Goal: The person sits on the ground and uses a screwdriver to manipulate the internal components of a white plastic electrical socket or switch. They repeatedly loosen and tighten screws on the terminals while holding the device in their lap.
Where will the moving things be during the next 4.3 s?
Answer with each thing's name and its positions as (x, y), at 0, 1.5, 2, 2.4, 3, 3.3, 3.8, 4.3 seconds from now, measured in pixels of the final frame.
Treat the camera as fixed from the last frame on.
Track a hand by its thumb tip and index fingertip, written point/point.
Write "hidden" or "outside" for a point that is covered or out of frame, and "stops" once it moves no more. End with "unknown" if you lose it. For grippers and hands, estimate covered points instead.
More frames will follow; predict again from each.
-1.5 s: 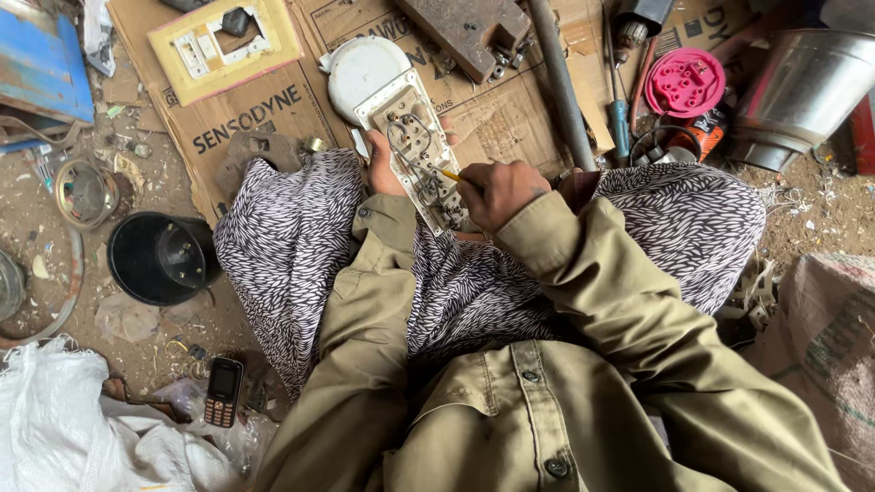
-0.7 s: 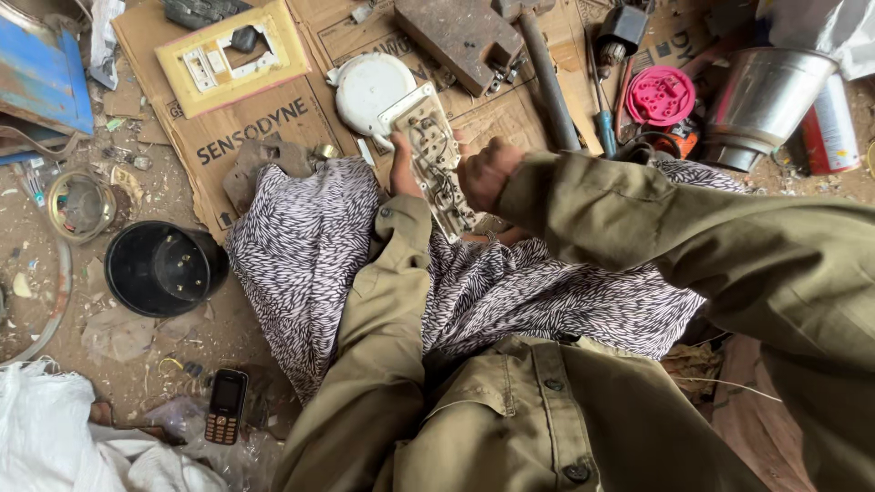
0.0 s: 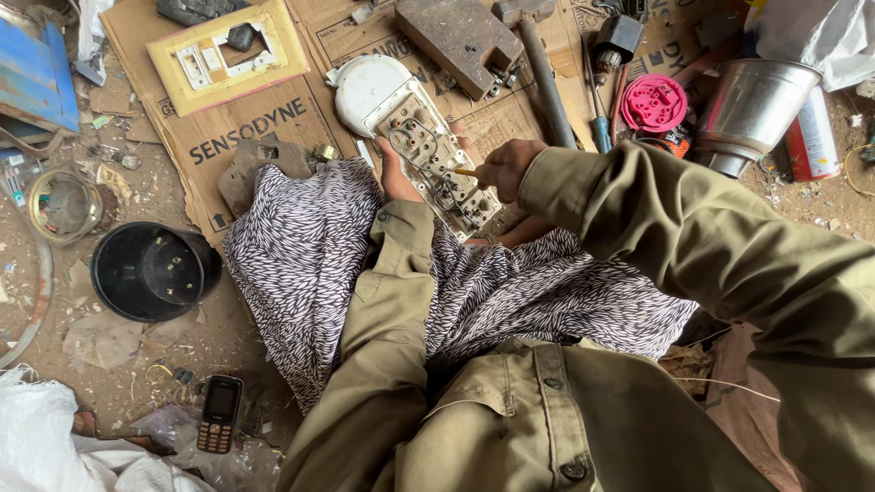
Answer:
right hand: (493, 226)/(494, 181) (480, 170)/(489, 190) (478, 170)/(489, 189) (499, 194)/(500, 178) (495, 184)/(487, 167) (498, 234)/(497, 195) (512, 213)/(497, 156) (493, 177)/(496, 168)

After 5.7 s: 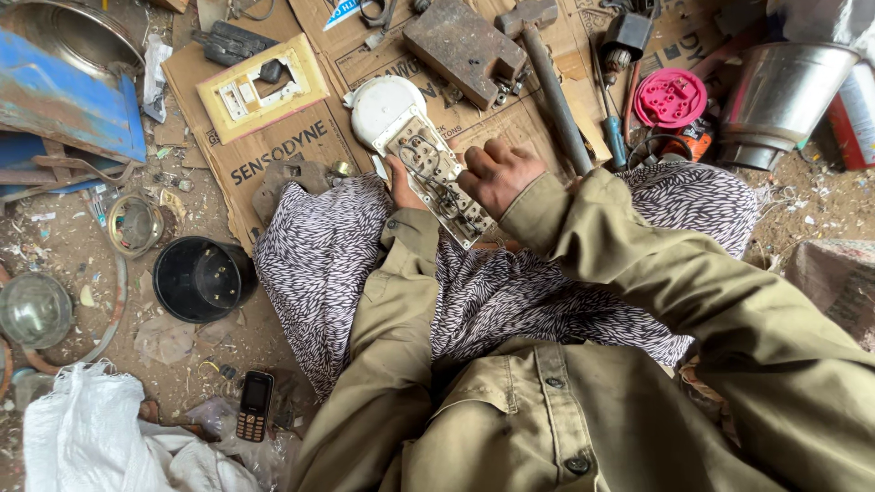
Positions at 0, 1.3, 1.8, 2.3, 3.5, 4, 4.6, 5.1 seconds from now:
white plastic switch and socket board: hidden (431, 179) (429, 180) (431, 177) (434, 139) (400, 174) (388, 176) (412, 176)
yellow and green screwdriver: (458, 179) (461, 185) (462, 184) (467, 183) (552, 97) (451, 173) (440, 183) (481, 143)
right hand: (500, 211)/(475, 180) (489, 200)/(485, 188) (468, 196)/(480, 188) (471, 206)/(480, 181) (549, 115)/(564, 104) (450, 185)/(455, 172) (455, 202)/(446, 180) (462, 171)/(477, 152)

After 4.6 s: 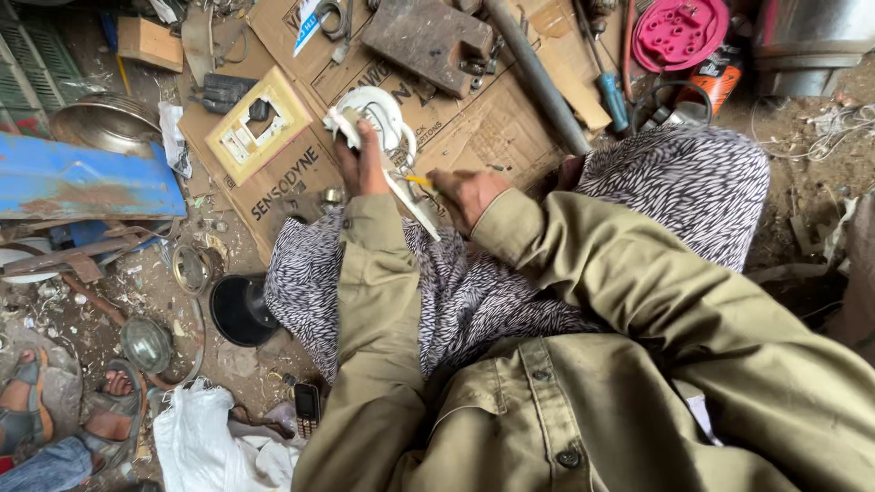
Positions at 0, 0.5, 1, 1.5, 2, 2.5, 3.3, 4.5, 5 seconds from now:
white plastic switch and socket board: (388, 175) (404, 174) (391, 172) (407, 175) (424, 184) (426, 188) (451, 187) (382, 176) (411, 154)
yellow and green screwdriver: (424, 182) (451, 131) (464, 140) (452, 139) (452, 135) (462, 136) (510, 81) (431, 187) (436, 170)
left hand: (367, 124)/(344, 118) (373, 127)/(376, 111) (342, 150)/(371, 115) (370, 153)/(398, 138) (393, 162)/(407, 152) (401, 141)/(399, 131) (423, 155)/(428, 137) (340, 174)/(355, 132) (413, 91)/(331, 103)
right hand: (443, 198)/(430, 177) (436, 168)/(451, 142) (447, 169)/(455, 158) (439, 190)/(432, 137) (434, 167)/(434, 153) (447, 159)/(454, 154) (474, 83)/(485, 88) (441, 188)/(443, 195) (443, 156)/(446, 152)

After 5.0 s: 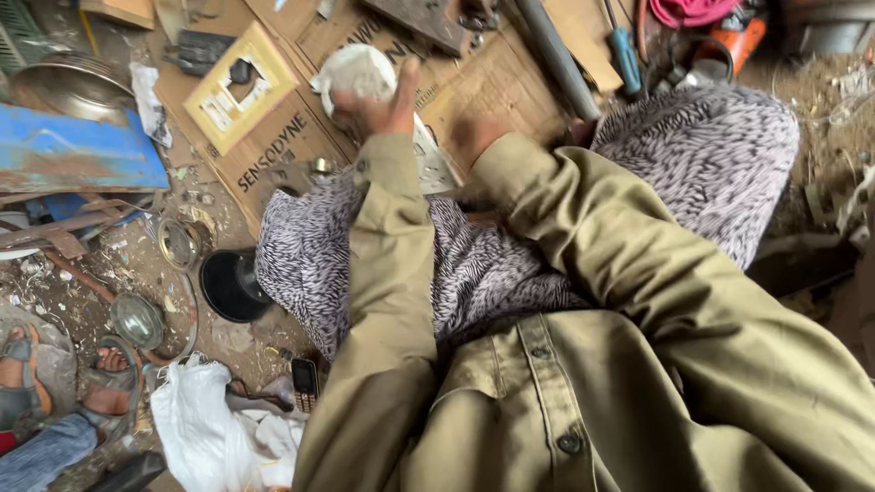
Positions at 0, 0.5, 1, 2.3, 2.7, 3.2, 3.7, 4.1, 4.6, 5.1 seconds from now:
white plastic switch and socket board: (417, 139) (391, 156) (385, 165) (387, 158) (384, 153) (393, 156) (401, 81) (376, 125) (416, 158) (415, 140)
yellow and green screwdriver: (442, 158) (448, 138) (438, 161) (439, 160) (434, 164) (443, 159) (469, 113) (466, 81) (470, 105) (477, 123)
left hand: (418, 73)/(333, 86) (343, 98)/(374, 82) (332, 111)/(381, 84) (337, 117)/(382, 84) (343, 116)/(386, 84) (360, 111)/(392, 80) (436, 97)/(379, 57) (332, 62)/(368, 52) (347, 111)/(380, 97) (339, 124)/(367, 81)
right hand: (450, 141)/(454, 136) (459, 151)/(458, 139) (452, 170)/(448, 155) (453, 171)/(452, 159) (449, 171)/(463, 171) (465, 170)/(458, 152) (485, 137)/(479, 119) (481, 116)/(472, 89) (482, 120)/(483, 106) (456, 150)/(477, 134)

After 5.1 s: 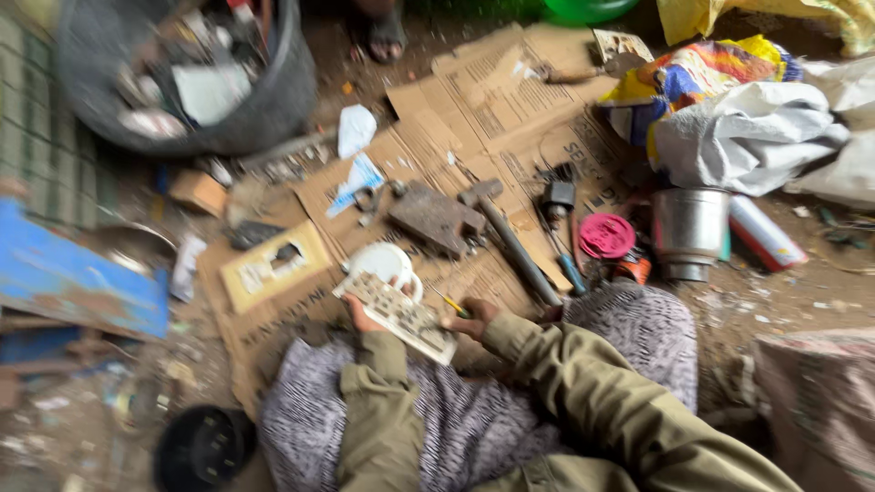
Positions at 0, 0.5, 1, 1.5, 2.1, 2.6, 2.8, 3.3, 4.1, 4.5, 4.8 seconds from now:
white plastic switch and socket board: (399, 317) (419, 299) (437, 300) (452, 304) (455, 307) (460, 311) (462, 315) stops
yellow and green screwdriver: (455, 306) (482, 300) (481, 294) (479, 299) (482, 297) (478, 294) (478, 298) (486, 303) stops
left hand: (342, 295)/(369, 269) (387, 291)/(421, 270) (416, 295)/(450, 284) (430, 292)/(462, 292) (438, 290)/(470, 294) (444, 291)/(477, 296) (444, 294)/(478, 298) (443, 298)/(474, 300) (440, 296)/(480, 296) (440, 295)/(479, 297) (449, 297)/(481, 301)
right hand: (440, 323)/(452, 316) (467, 333)/(478, 319) (492, 294)/(491, 293) (486, 301)/(491, 314) (487, 299)/(501, 308) (501, 305)/(500, 304) (500, 310)/(501, 305) (510, 307)/(516, 295) (493, 296)/(500, 312) (488, 310)/(501, 322) (489, 308)/(498, 324)

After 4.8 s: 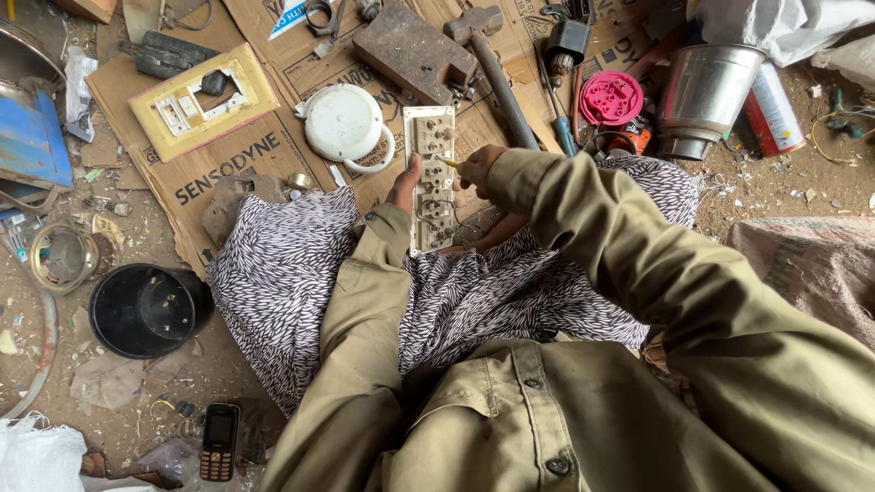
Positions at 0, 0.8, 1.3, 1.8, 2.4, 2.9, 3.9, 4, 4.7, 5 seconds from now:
left hand: (412, 154)/(447, 163) (411, 155)/(449, 167) (417, 158)/(452, 164) (416, 158)/(454, 164) (410, 154)/(447, 158) (407, 151)/(446, 158) (411, 156)/(450, 162) (409, 154)/(448, 162) (398, 153)/(443, 157) (395, 151)/(446, 160)
right hand: (459, 170)/(465, 190) (467, 169)/(465, 145) (472, 220)/(487, 186) (475, 182)/(496, 195) (462, 197)/(491, 201) (451, 202)/(479, 159) (483, 173)/(467, 167) (481, 175)/(463, 166) (482, 158)/(454, 147) (462, 169)/(478, 168)

